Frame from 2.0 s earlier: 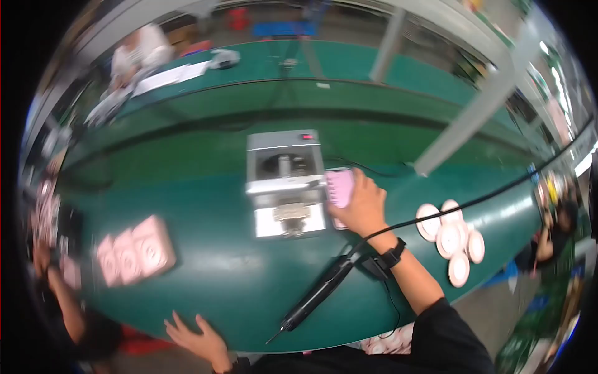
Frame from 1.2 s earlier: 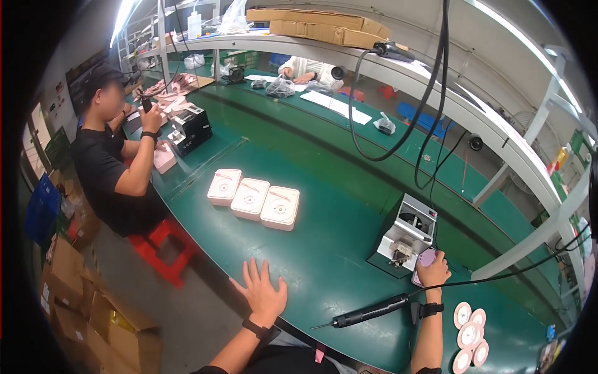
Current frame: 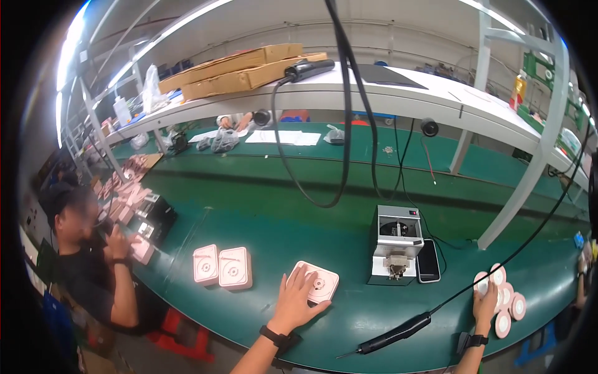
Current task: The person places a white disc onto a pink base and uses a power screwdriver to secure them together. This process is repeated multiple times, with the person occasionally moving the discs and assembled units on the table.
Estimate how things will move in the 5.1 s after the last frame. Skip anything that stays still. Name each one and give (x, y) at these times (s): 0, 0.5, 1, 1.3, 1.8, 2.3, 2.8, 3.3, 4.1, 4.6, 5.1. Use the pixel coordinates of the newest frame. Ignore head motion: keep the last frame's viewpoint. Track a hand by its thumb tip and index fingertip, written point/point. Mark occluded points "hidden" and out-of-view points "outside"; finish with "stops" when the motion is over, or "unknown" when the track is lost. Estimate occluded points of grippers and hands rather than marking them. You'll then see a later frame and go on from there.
black power screwdriver: (394, 334) (394, 334) (394, 334) (394, 334) (394, 334) (403, 328) (458, 267) (418, 237) (387, 268) (389, 269) (431, 282)
pink square base: (316, 282) (340, 286) (345, 285) (344, 292) (341, 293) (348, 295) (351, 296) (347, 291) (343, 289) (344, 289) (332, 257)
white and pink disc: (493, 298) (493, 284) (443, 301) (363, 288) (354, 287) (355, 289) (360, 291) (354, 285) (347, 282) (350, 284) (340, 254)
left hand: (328, 303)/(315, 276) (339, 296)/(338, 267) (332, 309)/(337, 277) (334, 314)/(339, 271) (332, 314)/(339, 269) (337, 316)/(343, 277) (337, 317)/(342, 273) (338, 316)/(342, 274) (342, 320)/(348, 276) (342, 320)/(349, 276) (309, 271)/(304, 242)
right hand: (477, 294)/(491, 281) (487, 294)/(493, 289) (474, 316)/(471, 311) (369, 300)/(379, 288) (352, 317)/(369, 292) (396, 327)/(441, 319) (446, 255)/(453, 252) (405, 235)/(411, 241) (369, 274)/(384, 268) (368, 273)/(381, 268) (429, 271)/(431, 273)

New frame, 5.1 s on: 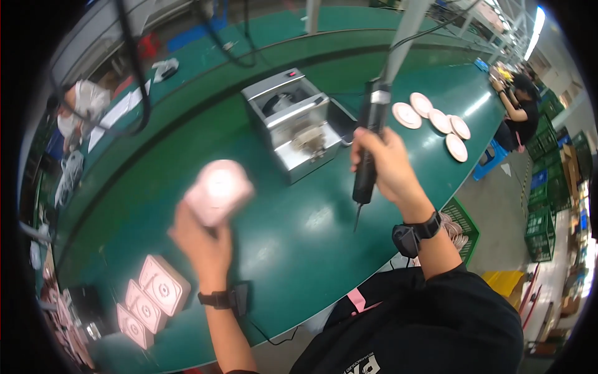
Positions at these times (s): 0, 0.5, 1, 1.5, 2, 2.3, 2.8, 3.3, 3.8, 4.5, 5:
black power screwdriver: (370, 142) (375, 168) stops
pink square base: (218, 196) (222, 117) stops
pink square base: (164, 285) (188, 274) (213, 262) (238, 250) (298, 236) (296, 239) (303, 234) (227, 194) stops
pink square base: (145, 307) (145, 307) (145, 307) (145, 307) (145, 307) (145, 307) (145, 307) hidden hidden hidden (245, 273)
white and pink disc: (222, 183) (229, 105) stops
white and pink disc: (456, 147) (456, 147) (449, 150) (449, 156) (318, 219) (308, 223) (305, 225) (226, 191) stops
white and pink disc: (460, 127) (460, 127) (460, 127) (460, 127) (460, 127) (460, 127) (460, 127) (457, 127) (456, 125) (456, 125) (420, 179)
left hand: (223, 227)/(190, 203) (189, 233)/(157, 234) (185, 240)/(180, 234) (221, 245)/(197, 224) (299, 263)/(269, 210) (302, 263)/(271, 211) (296, 262)/(268, 209) (241, 229)/(214, 204) (213, 189)/(195, 173) (174, 248)/(155, 241) (242, 280)/(217, 259)
right hand: (356, 132)/(358, 134) (401, 156)/(413, 140) (436, 159)/(451, 154) (438, 164)/(451, 160) (334, 244)/(326, 210) (324, 252)/(314, 220) (404, 162)/(415, 136) (433, 132)/(457, 124) (443, 122)/(457, 126) (449, 124)/(462, 129) (410, 201)/(426, 173)

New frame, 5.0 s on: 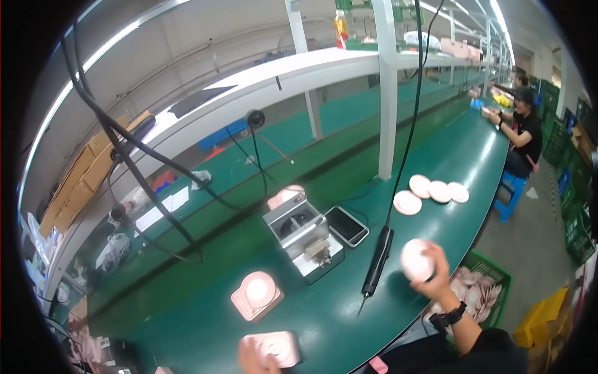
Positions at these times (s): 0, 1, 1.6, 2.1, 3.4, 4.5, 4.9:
black power screwdriver: (377, 261) (377, 261) (377, 261) (377, 261) (377, 261) (386, 256) (390, 214)
pink square base: (274, 351) (311, 340) (332, 325) (280, 323) stops
pink square base: (164, 370) (164, 370) (164, 370) (164, 370) (316, 360) (350, 345) (351, 332)
white and pink disc: (418, 260) (316, 330) (332, 320) (284, 316) stops
white and pink disc: (440, 192) (440, 192) (440, 192) (442, 193) (322, 353) (352, 338) (359, 322)
left hand: (272, 356)/(252, 340) (329, 357)/(287, 334) (339, 351)/(297, 325) (246, 339)/(211, 324) outside/(293, 357) (367, 363)/(341, 332) (328, 325)/(319, 302)
right hand: (411, 280)/(423, 252) (333, 355)/(317, 326) (427, 225)/(448, 196) (441, 199)/(449, 188) (349, 362)/(325, 351) (381, 255)/(390, 239) (367, 213)/(371, 209)

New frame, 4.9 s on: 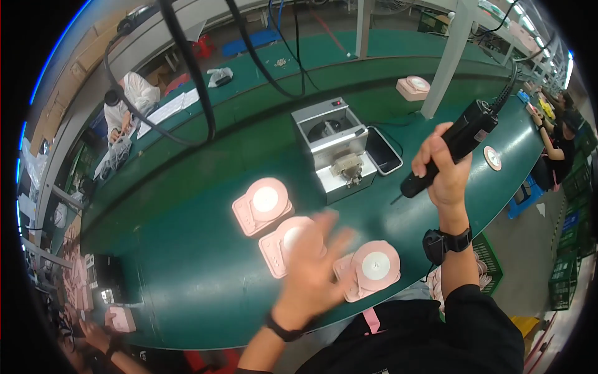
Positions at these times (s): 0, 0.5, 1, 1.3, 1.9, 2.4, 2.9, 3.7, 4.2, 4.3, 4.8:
black power screwdriver: (450, 150) (381, 113) (365, 126) (316, 135) (292, 150) (284, 155) (371, 118) (359, 215) (344, 233) (341, 238) (364, 216)
pink square base: (262, 209) (264, 208) (285, 215) (286, 217) (275, 216) (280, 211) (262, 137) stops
pink square base: (285, 249) (285, 249) (285, 249) (285, 249) (285, 249) (285, 249) (315, 254) (294, 250) (285, 250) (283, 251) (291, 241)
white and pink disc: (266, 199) (265, 200) (290, 207) (290, 208) (282, 207) (289, 205) (266, 131) stops
white and pink disc: (296, 237) (296, 237) (296, 237) (296, 237) (296, 237) (296, 237) (322, 247) (300, 245) (290, 246) (287, 246) (293, 235)
left hand: (343, 261)/(343, 231) (268, 222)/(243, 198) (293, 233)/(269, 202) (297, 235)/(271, 200) (296, 242)/(266, 194) (292, 239)/(264, 191) (283, 251)/(263, 208) (310, 288)/(308, 231) (312, 286)/(307, 229) (311, 286)/(303, 229) (305, 275)/(290, 220)
right hand: (429, 138)/(431, 136) (347, 123)/(360, 124) (325, 143)/(336, 135) (280, 159)/(290, 146) (263, 172)/(271, 165) (260, 173)/(271, 166) (337, 132)/(349, 131) (303, 249)/(314, 225) (294, 263)/(300, 237) (292, 266)/(298, 240) (303, 244)/(314, 219)

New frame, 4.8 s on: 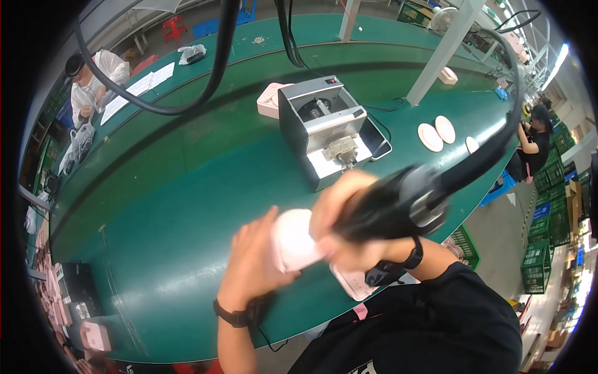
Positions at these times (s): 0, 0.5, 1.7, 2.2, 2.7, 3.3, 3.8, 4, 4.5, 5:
black power screwdriver: (383, 209) (424, 107) (390, 98) (426, 149) (395, 185) (385, 188) (414, 169) (402, 170) (393, 185) (393, 185)
pink square base: (294, 242) (388, 76) stops
pink square base: (355, 281) (355, 281) (338, 237) (336, 236) (333, 237) (330, 237) (312, 231) (209, 125) stops
pink square base: (94, 336) (94, 336) (94, 336) (94, 336) (94, 336) (94, 336) (94, 336) (94, 336) (181, 269) (332, 229)
white and pink disc: (299, 235) (358, 77) stops
white and pink disc: (378, 260) (378, 260) (342, 226) (343, 224) (342, 225) (339, 225) (322, 218) (214, 117) stops
white and pink disc: (430, 137) (430, 137) (430, 137) (430, 137) (430, 137) (430, 137) (430, 137) (430, 137) (431, 137) (420, 228)
left hand: (294, 272)/(274, 211) (327, 262)/(312, 226) (333, 267)/(306, 220) (331, 265)/(306, 216) (333, 264)/(308, 216) (331, 264)/(305, 215) (301, 256)/(275, 209) (208, 220)/(179, 202) (163, 245)/(145, 244) (307, 259)/(283, 214)
right hand: (311, 246)/(325, 215) (376, 109)/(387, 101) (350, 109)/(363, 108) (376, 164)/(390, 150) (348, 210)/(362, 190) (339, 217)/(350, 196) (385, 168)/(389, 167) (393, 156)/(393, 161) (412, 155)/(421, 143) (420, 262)/(423, 242)

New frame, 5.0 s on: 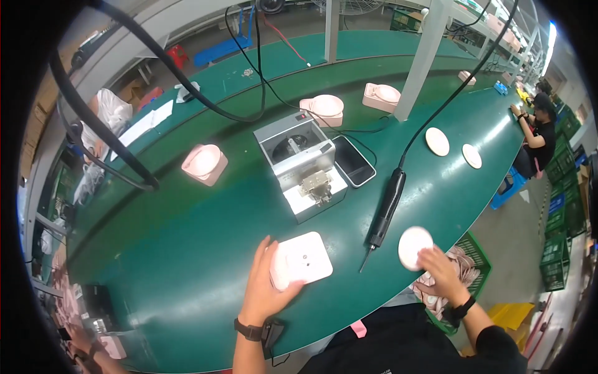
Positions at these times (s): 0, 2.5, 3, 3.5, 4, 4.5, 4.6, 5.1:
black power screwdriver: (386, 208) hidden hidden hidden (356, 152) (350, 161) (352, 183) (337, 212)
pink square base: (301, 261) hidden hidden hidden (320, 262) (309, 258) stops
white and pink disc: (416, 249) hidden hidden hidden (324, 256) (314, 251) stops
left hand: (300, 283)/(275, 243) (346, 241)/(332, 220) (351, 247)/(325, 226) (341, 270)/(328, 243) (331, 281)/(315, 248) (324, 275)/(297, 246) stops

